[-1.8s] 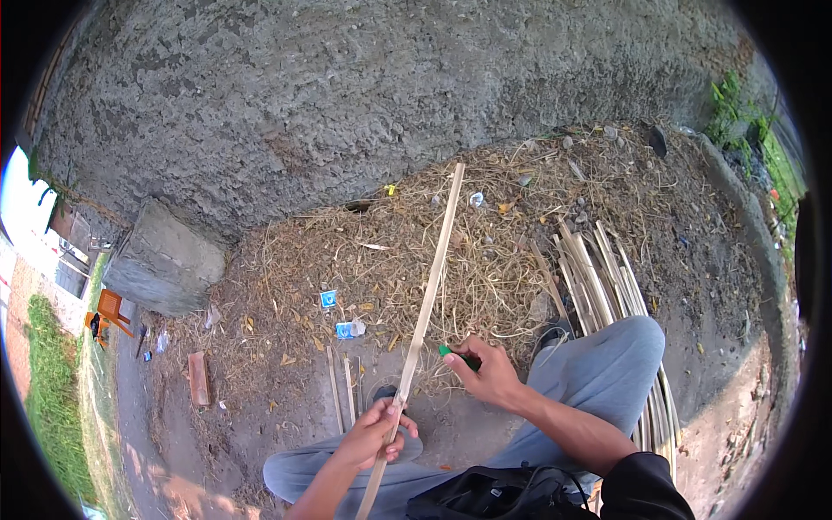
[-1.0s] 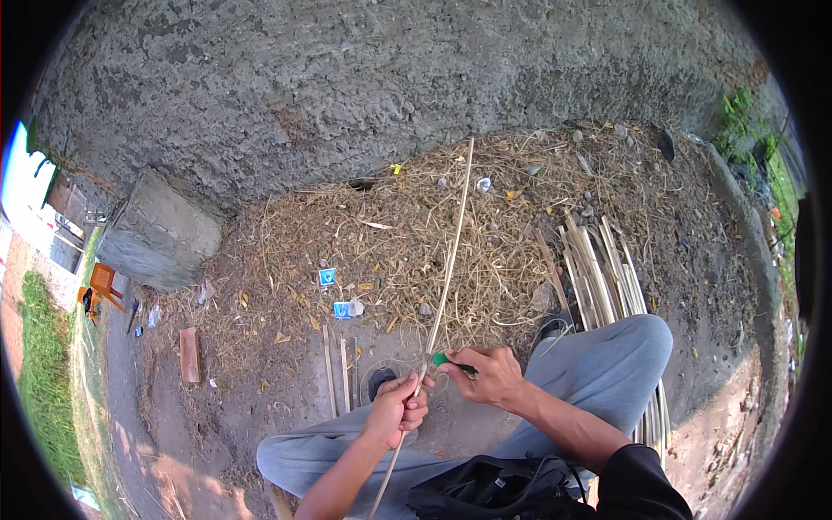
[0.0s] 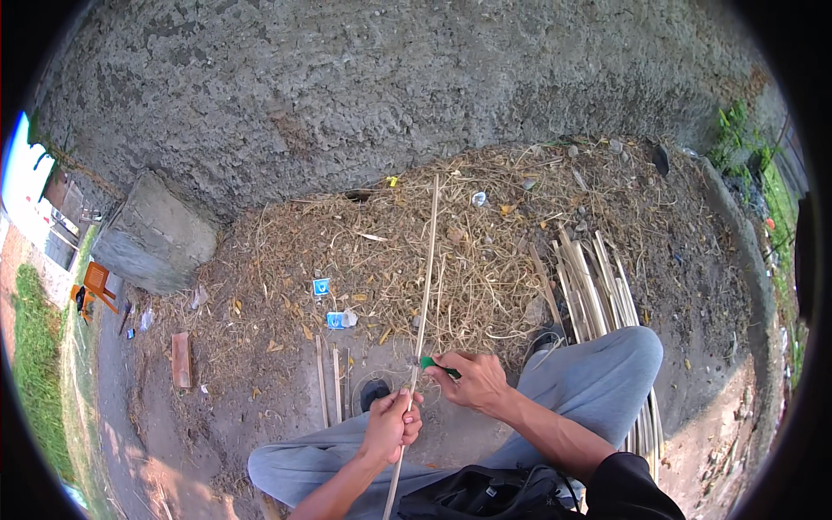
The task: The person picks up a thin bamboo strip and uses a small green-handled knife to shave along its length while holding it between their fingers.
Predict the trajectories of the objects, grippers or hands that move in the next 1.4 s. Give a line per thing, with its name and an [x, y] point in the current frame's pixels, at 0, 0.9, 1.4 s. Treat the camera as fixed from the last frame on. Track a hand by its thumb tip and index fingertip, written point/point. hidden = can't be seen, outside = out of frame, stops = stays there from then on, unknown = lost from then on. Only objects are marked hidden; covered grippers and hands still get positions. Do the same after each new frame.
long thin bamboo strip: [419, 351] [449, 391] [413, 389]
small green-handled knife: [433, 364] [509, 274] [488, 304]
left hand: [405, 390]/[420, 402] [399, 473]/[412, 479] [378, 455]/[389, 467]
right hand: [432, 372]/[443, 365] [507, 276]/[516, 285] [487, 307]/[489, 311]

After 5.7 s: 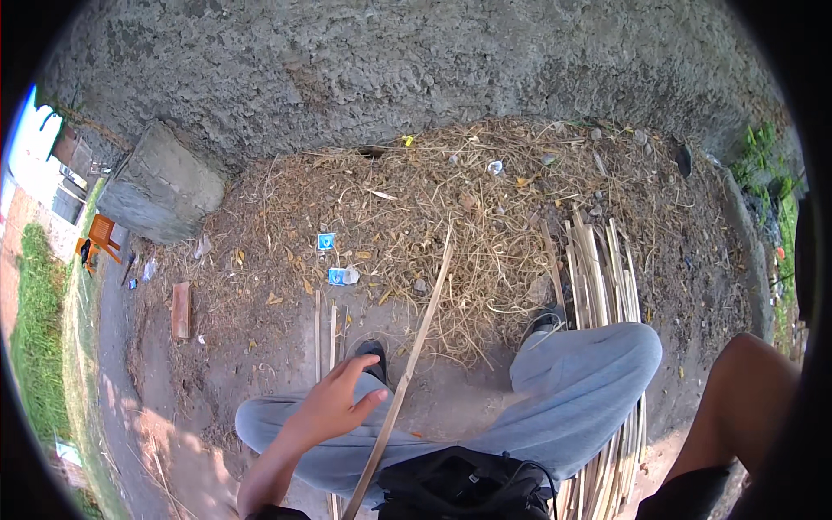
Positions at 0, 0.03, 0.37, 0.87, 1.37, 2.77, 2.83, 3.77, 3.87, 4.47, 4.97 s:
long thin bamboo strip: [408, 373] [408, 373] [408, 373] [408, 373] [411, 372] [423, 321] [423, 322] [426, 319] [427, 318] [431, 311] [430, 312]
left hand: [382, 390]/[370, 355] [388, 395]/[377, 361] [393, 383]/[379, 346] [396, 376]/[380, 344] [413, 381]/[407, 380] [402, 360]/[420, 363] [404, 361]/[421, 363] [408, 359]/[420, 365] [407, 358]/[424, 366] [409, 359]/[426, 367] [406, 360]/[417, 374]
right hand: [519, 414]/[521, 390] [519, 414]/[521, 390] [508, 425]/[511, 402] [563, 422]/[569, 393] unknown

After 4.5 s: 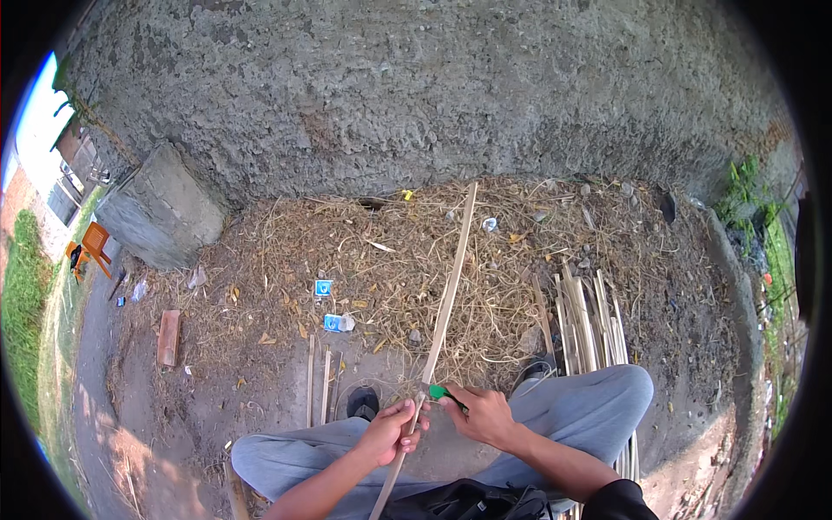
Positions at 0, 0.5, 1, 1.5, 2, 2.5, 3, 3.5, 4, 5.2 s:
long thin bamboo strip: [433, 356] [433, 357] [440, 395] [401, 442] [408, 357] [427, 354] [426, 356] [425, 366] [449, 380] [411, 416]
small green-handled knife: [442, 393] [436, 399] [497, 327] [520, 308] [473, 341] [438, 386] [436, 393] [437, 394] [488, 337] [493, 339]
left hand: [410, 402]/[426, 409] [407, 402]/[418, 416] [393, 447]/[402, 464] [329, 506]/outside [370, 428]/[382, 429] [405, 397]/[418, 406] [406, 399]/[418, 407] [407, 401]/[421, 411] [410, 434]/[424, 445] [354, 481]/[352, 474]
right hand: [446, 403]/[449, 385] [439, 407]/[445, 393] [496, 332]/[500, 327] [518, 310]/[518, 316] [471, 351]/[475, 341] [444, 393]/[443, 380] [439, 401]/[439, 388] [436, 402]/[442, 387] [489, 341]/[494, 334] [495, 351]/[503, 339]

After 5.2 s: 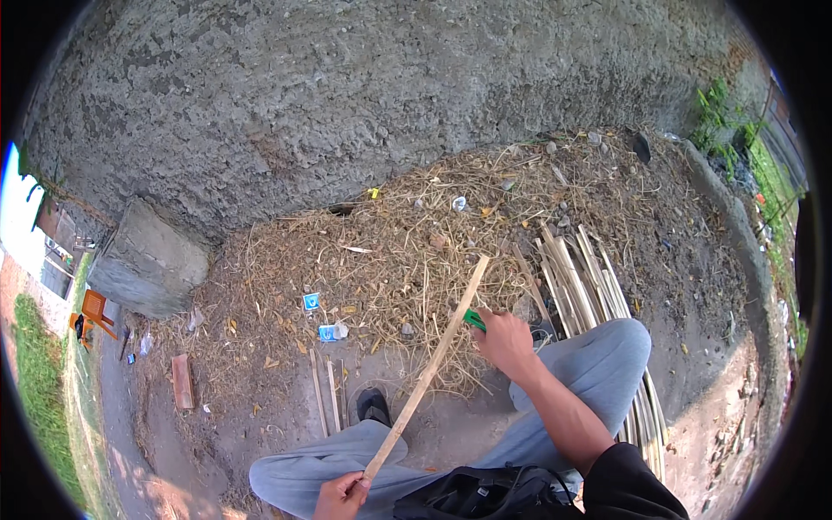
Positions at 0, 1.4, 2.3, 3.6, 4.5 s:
long thin bamboo strip: [408, 409] [413, 352] stops
small green-handled knife: [474, 320] [449, 348] [425, 388] [422, 381] [422, 375]
left hand: [365, 482]/[363, 475] [398, 397]/[414, 390] [398, 392]/[410, 397] [400, 394]/[411, 406] [398, 392]/[409, 404]
right hand: [480, 331]/[485, 317] [447, 354]/[457, 350] [429, 395]/[437, 389] [426, 387]/[431, 379] [423, 383]/[429, 374]

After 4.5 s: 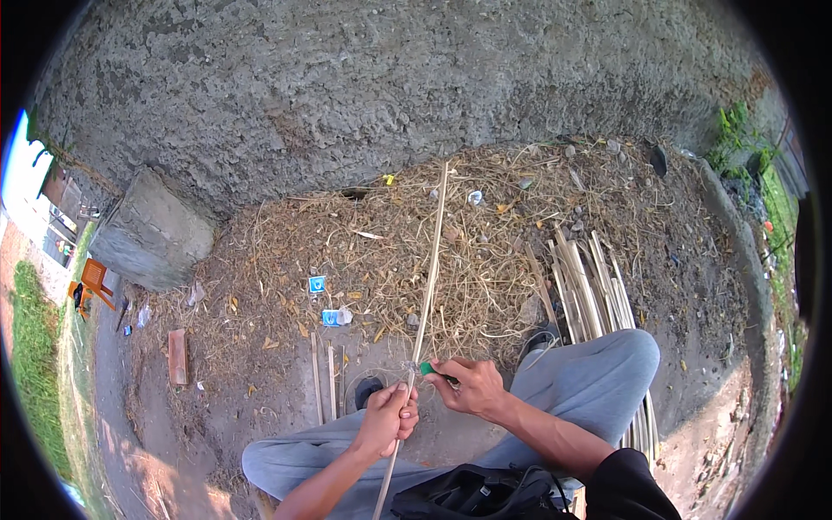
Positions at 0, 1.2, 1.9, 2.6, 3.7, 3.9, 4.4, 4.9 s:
long thin bamboo strip: [419, 344] [415, 336] [421, 349] [423, 370] [398, 401] [401, 402] [415, 404] [447, 404]
small green-handled knife: [430, 369] [431, 367] [437, 354] [454, 313] [436, 290] [440, 294] [458, 297] [495, 264]
left hand: [405, 385]/[415, 398] [405, 387]/[414, 399] [407, 386]/[416, 401] [406, 420]/[411, 434] [377, 451]/[383, 464] [381, 450]/[388, 461] [390, 453]/[396, 467] [413, 452]/[419, 468]
right hand: [431, 377]/[438, 368] [429, 374]/[437, 365] [435, 362]/[442, 352] [450, 320]/[461, 318] [436, 295]/[445, 295] [438, 297]/[447, 298] [464, 303]/[468, 293] [496, 277]/[497, 272]

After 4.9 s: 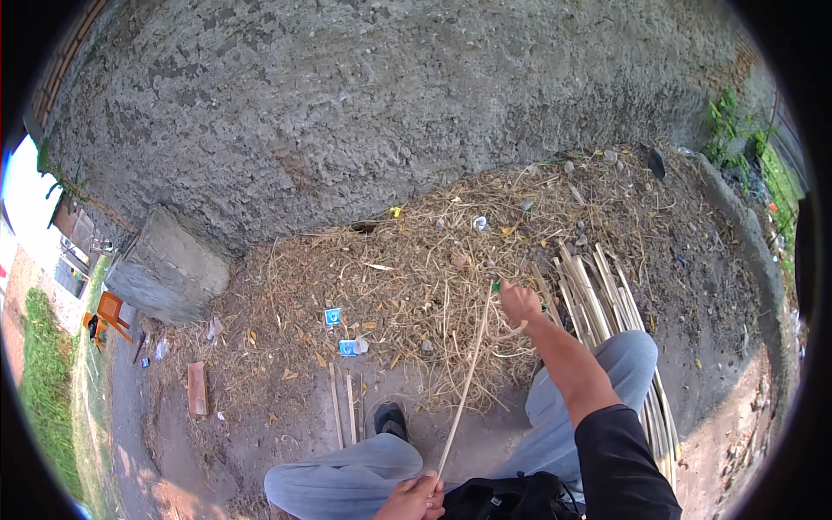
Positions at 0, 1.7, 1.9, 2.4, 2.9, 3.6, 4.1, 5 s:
long thin bamboo strip: [456, 422] [417, 349] [416, 347] [444, 364] [443, 369] [443, 376] [459, 368] [458, 369]
small green-handled knife: [498, 287] [492, 323] [488, 331] [483, 347] [467, 351] [464, 354] [486, 337] [486, 338]
left hand: [427, 469]/[433, 483] [400, 400]/[413, 403] [405, 391]/[414, 394] [432, 407]/[438, 413] [440, 394]/[448, 389] [422, 390]/[445, 390] [440, 418]/[450, 417] [382, 398]/[373, 372]
right hand: [500, 300]/[500, 295] [481, 338]/[487, 337] [476, 344]/[481, 342] [458, 356]/[457, 359] [444, 369]/[449, 371] [443, 372]/[449, 371] [463, 349]/[465, 353] [462, 350]/[465, 353]

